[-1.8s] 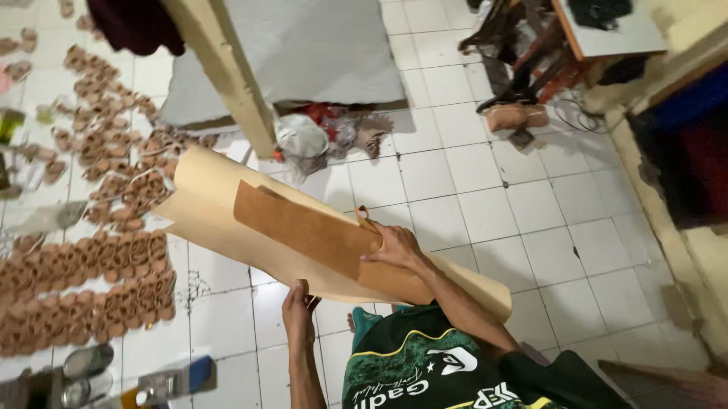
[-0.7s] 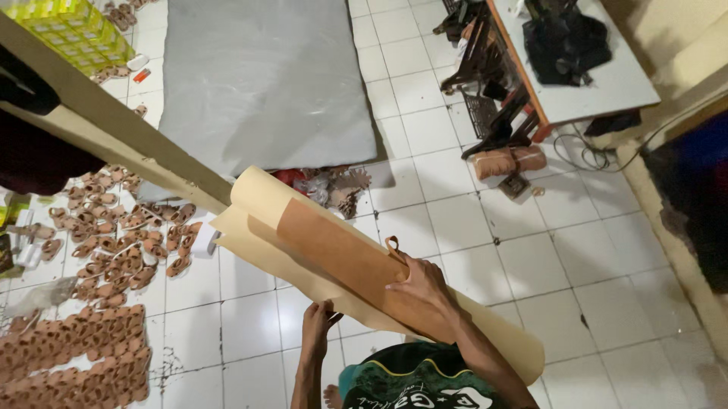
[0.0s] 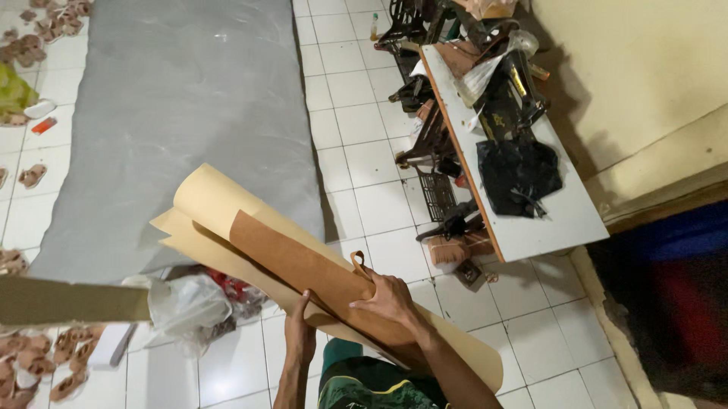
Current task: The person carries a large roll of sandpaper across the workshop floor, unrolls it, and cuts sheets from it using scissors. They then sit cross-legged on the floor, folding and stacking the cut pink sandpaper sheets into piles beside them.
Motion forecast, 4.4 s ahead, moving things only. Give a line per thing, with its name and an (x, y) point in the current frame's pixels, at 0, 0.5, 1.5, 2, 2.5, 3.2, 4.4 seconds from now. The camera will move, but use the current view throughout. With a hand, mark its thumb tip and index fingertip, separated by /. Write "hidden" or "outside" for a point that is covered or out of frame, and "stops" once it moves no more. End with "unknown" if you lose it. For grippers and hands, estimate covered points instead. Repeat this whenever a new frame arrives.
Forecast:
large cream roll with brown sheet around it: (328, 284) (315, 137) outside outside outside outside outside
thin brown strap: (358, 260) (352, 126) outside outside outside outside outside
left hand: (304, 293)/(309, 290) (324, 145)/(318, 149) (311, 2)/(307, 13) outside outside outside outside
right hand: (351, 306)/(363, 268) (340, 164)/(354, 134) outside outside outside outside outside

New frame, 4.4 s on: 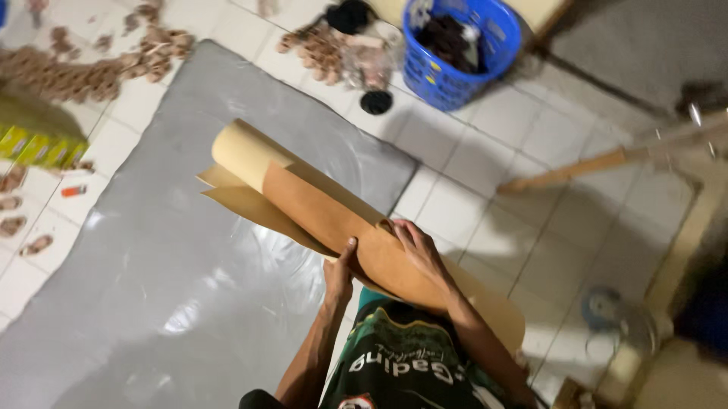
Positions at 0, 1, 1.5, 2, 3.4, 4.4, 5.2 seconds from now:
large cream roll with brown sheet around it: (362, 241) (332, 191) (353, 147) (293, 79) outside (64, 23) (69, 13)
thin brown strap: (389, 226) (364, 163) (371, 116) (307, 48) hidden outside outside
left hand: (351, 242)/(344, 234) (331, 189)/(323, 192) (347, 152)/(338, 159) (291, 88)/(287, 99) outside (174, 88)/(178, 95) (157, 80)/(164, 87)
right hand: (396, 229)/(394, 222) (393, 160)/(394, 156) (388, 123)/(387, 106) (328, 38)/(330, 34) outside (78, 15)/(61, 9) (78, 7)/(67, 5)

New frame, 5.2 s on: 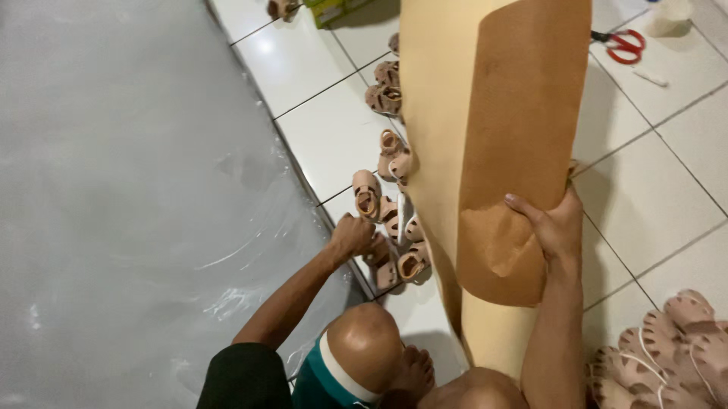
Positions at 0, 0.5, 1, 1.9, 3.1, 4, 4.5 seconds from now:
large cream roll with brown sheet around it: (506, 170) (517, 81) outside (607, 1) outside (660, 50) (496, 76)
red-handled scissors: (611, 42) (611, 42) (611, 42) (603, 44) outside (603, 54) (500, 41)
thin brown strap: (571, 168) (638, 86) outside outside hidden hidden hidden
left hand: (378, 232)/(368, 234) (445, 145)/(429, 142) outside/(587, 24) outside/(603, 26) outside (650, 122)/(621, 133) (511, 160)/(499, 166)
right hand: (506, 198)/(532, 172) (565, 142)/(604, 87) (615, 57)/outside outside outside outside (529, 25)/outside

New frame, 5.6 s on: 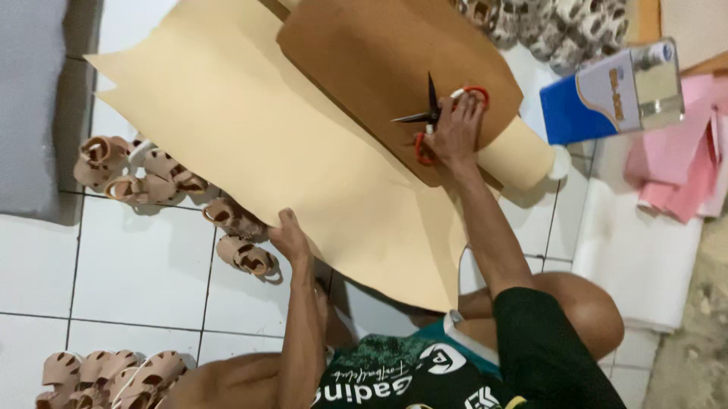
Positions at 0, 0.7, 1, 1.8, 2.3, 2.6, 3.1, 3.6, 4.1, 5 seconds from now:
large cream roll with brown sheet around it: (398, 85) (416, 59) (406, 79) (416, 93) (412, 96) (408, 91) (409, 85) (407, 74) (403, 64) (403, 64)
red-handled scissors: (438, 117) (472, 71) (430, 118) (328, 242) (332, 224) (340, 211) (354, 180) (405, 189) (380, 154) (337, 106)
left hand: (284, 211)/(290, 228) (311, 193)/(305, 203) (309, 194)/(307, 201) (304, 187)/(303, 184) (302, 193)/(302, 193) (300, 192)/(300, 189) (293, 192)/(290, 188) (285, 191)/(284, 193) (254, 194)/(265, 196) (344, 142)/(350, 133)
right hand: (426, 125)/(445, 103) (454, 92)/(481, 64) (413, 121)/(433, 108) (334, 226)/(312, 246) (338, 212)/(320, 231) (345, 193)/(325, 211) (359, 162)/(344, 184) (419, 165)/(386, 198) (373, 148)/(375, 168) (325, 101)/(346, 116)

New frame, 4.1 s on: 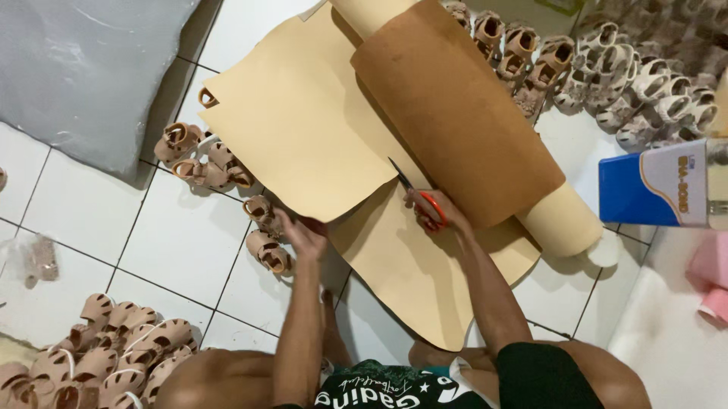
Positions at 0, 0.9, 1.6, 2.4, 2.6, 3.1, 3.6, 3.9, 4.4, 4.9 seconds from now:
large cream roll with brown sheet around it: (457, 119) (457, 119) (457, 119) (406, 171) (384, 179) (347, 185) outside outside outside hidden
red-handled scissors: (417, 195) (387, 143) (287, 35) (511, 115) (460, 152) (405, 191) (515, 41) hidden hidden hidden
cut cream sheet: hidden (298, 138) (304, 148) (260, 160) (250, 172) (241, 218) (211, 148) outside hidden hidden
left hand: (294, 205)/(304, 208) (387, 176)/(395, 169) (381, 191)/(390, 185) (343, 182)/(342, 171) (330, 186)/(332, 178) (330, 198)/(331, 188) (299, 81)/(297, 77) outside unknown
right hand: (412, 189)/(410, 208) (375, 137)/(393, 153) (267, 22)/(285, 49) (492, 119)/(498, 111) (440, 159)/(449, 146) (383, 199)/(396, 167) (432, 108)/(432, 50) unknown

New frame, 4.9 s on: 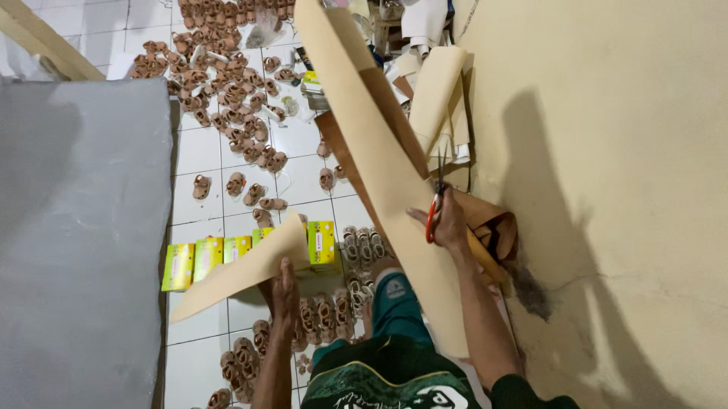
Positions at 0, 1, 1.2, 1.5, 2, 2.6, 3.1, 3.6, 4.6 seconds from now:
large cream roll with brown sheet around it: (392, 182) (449, 53) (449, 53) (449, 53) (449, 53) hidden hidden hidden hidden
red-handled scissors: (438, 199) (417, 85) (392, 86) (334, 72) (268, 13) outside outside outside outside
cut cream sheet: (248, 270) (284, 102) (286, 98) (296, 92) (262, 2) outside outside outside outside
left hand: (284, 258)/(285, 255) (313, 100)/(312, 101) (313, 95)/(311, 99) (321, 90)/(320, 96) (273, 29)/(259, 26) outside outside outside outside
right hand: (408, 211)/(437, 193) (405, 84)/(416, 75) (379, 85)/(386, 83) (325, 77)/(328, 73) (258, 12)/(262, 21) outside outside outside outside

